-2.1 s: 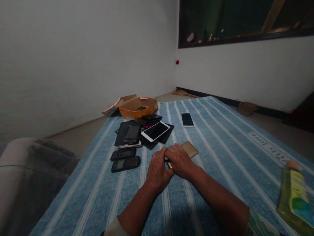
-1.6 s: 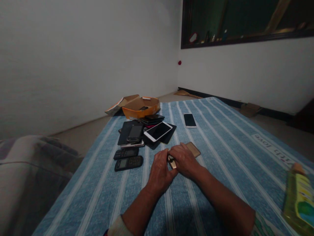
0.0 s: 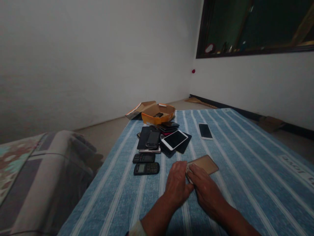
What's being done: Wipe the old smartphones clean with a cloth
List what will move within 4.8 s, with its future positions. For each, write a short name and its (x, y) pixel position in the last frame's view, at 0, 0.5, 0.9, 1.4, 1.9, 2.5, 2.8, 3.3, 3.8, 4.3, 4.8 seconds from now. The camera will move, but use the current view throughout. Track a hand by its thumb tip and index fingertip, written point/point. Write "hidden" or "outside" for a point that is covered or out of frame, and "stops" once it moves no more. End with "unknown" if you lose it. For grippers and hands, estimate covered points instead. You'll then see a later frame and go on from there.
small white cleaning cloth: (188, 168) (188, 172) (189, 174) (204, 164) (202, 164) (202, 161) (187, 167) (195, 161) (200, 161) (205, 161) (205, 164)
right hand: (195, 183)/(184, 173) (185, 180)/(175, 170) (195, 187)/(184, 180) (212, 177)/(200, 167) (211, 177)/(200, 166) (208, 168)/(199, 159) (190, 174)/(182, 165) (199, 173)/(190, 163) (204, 169)/(194, 160) (209, 171)/(200, 161) (210, 178)/(200, 166)

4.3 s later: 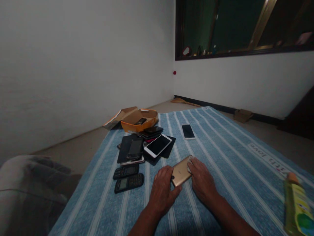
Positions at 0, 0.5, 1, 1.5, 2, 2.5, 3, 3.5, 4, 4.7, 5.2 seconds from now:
small white cleaning cloth: (190, 163) (190, 167) (184, 173) (191, 167) (177, 177) (181, 173) (186, 169) (180, 170) (173, 172) stops
right hand: (194, 173)/(185, 165) (196, 180)/(186, 169) (192, 184)/(180, 176) (195, 173)/(187, 173) (180, 186)/(172, 185) (186, 182)/(177, 180) (190, 177)/(181, 173) (173, 177)/(164, 172) (174, 170)/(173, 173) (176, 169)/(174, 172) (174, 171)/(171, 171)

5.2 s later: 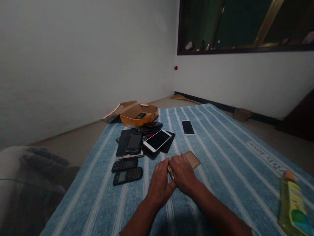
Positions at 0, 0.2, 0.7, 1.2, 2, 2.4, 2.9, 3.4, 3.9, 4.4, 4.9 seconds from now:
small white cleaning cloth: (172, 164) (172, 164) (176, 162) (179, 161) (185, 157) (188, 160) (189, 159) (187, 157) (187, 153) (185, 153) (190, 158)
left hand: (176, 177)/(171, 159) (174, 178)/(169, 158) (175, 178)/(169, 158) (176, 179)/(171, 161) (175, 179)/(173, 162) (176, 180)/(175, 166) stops
right hand: (173, 166)/(169, 166) (174, 164)/(171, 167) (171, 168)/(165, 168) (183, 159)/(178, 160) (188, 157)/(184, 155) (191, 159)/(188, 158) (192, 159)/(189, 157) (190, 156)/(187, 156) (189, 153)/(186, 153) (188, 152)/(186, 152) (192, 156)/(189, 156)

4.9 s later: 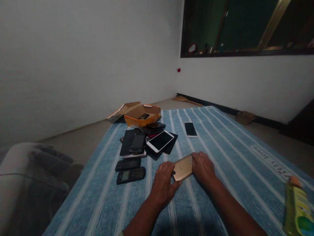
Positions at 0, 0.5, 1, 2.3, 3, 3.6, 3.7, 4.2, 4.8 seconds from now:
small white cleaning cloth: (192, 159) (191, 159) (188, 161) (192, 160) (180, 164) (180, 162) (184, 160) (175, 168) (177, 165)
right hand: (194, 158)/(192, 158) (194, 160)/(191, 158) (191, 163)/(188, 158) (195, 161)/(191, 156) (185, 173)/(177, 163) (184, 167)/(176, 160) (188, 164)/(181, 157) (178, 168)/(172, 166) (180, 165)/(176, 166)

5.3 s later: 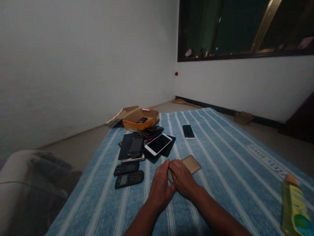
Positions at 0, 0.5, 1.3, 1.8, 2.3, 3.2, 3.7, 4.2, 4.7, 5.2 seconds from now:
small white cleaning cloth: (173, 168) (170, 169) (170, 169) hidden hidden (171, 164) (172, 165) (173, 166) (183, 159) (182, 158)
left hand: (176, 181)/(170, 161) (175, 180)/(172, 164) (172, 182)/(170, 165) (169, 183)/(169, 166) (170, 181)/(170, 165) (173, 181)/(168, 162) stops
right hand: (171, 171)/(166, 172) (173, 171)/(168, 168) (173, 170)/(168, 170) (170, 170)/(166, 172) (172, 171)/(165, 170) (175, 166)/(172, 168) (173, 169)/(169, 170) (177, 167)/(173, 167) (186, 161)/(182, 161) (185, 162)/(181, 161)

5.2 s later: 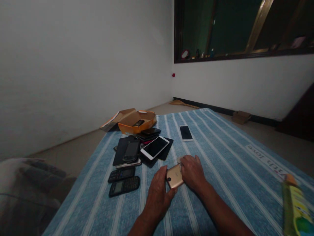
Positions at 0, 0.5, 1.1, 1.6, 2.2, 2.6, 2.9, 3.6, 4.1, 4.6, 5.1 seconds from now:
small white cleaning cloth: (180, 162) (169, 170) (171, 169) (177, 165) (179, 168) (187, 168) (179, 173) (174, 176) (178, 169) (189, 165) (187, 166)
right hand: (183, 166)/(179, 165) (173, 173)/(169, 173) (176, 173)/(172, 174) (182, 171)/(177, 169) (183, 176)/(177, 172) (191, 176)/(184, 170) (183, 182)/(177, 175) (179, 186)/(171, 179) (181, 179)/(175, 172) (193, 173)/(186, 167) (192, 175)/(185, 169)

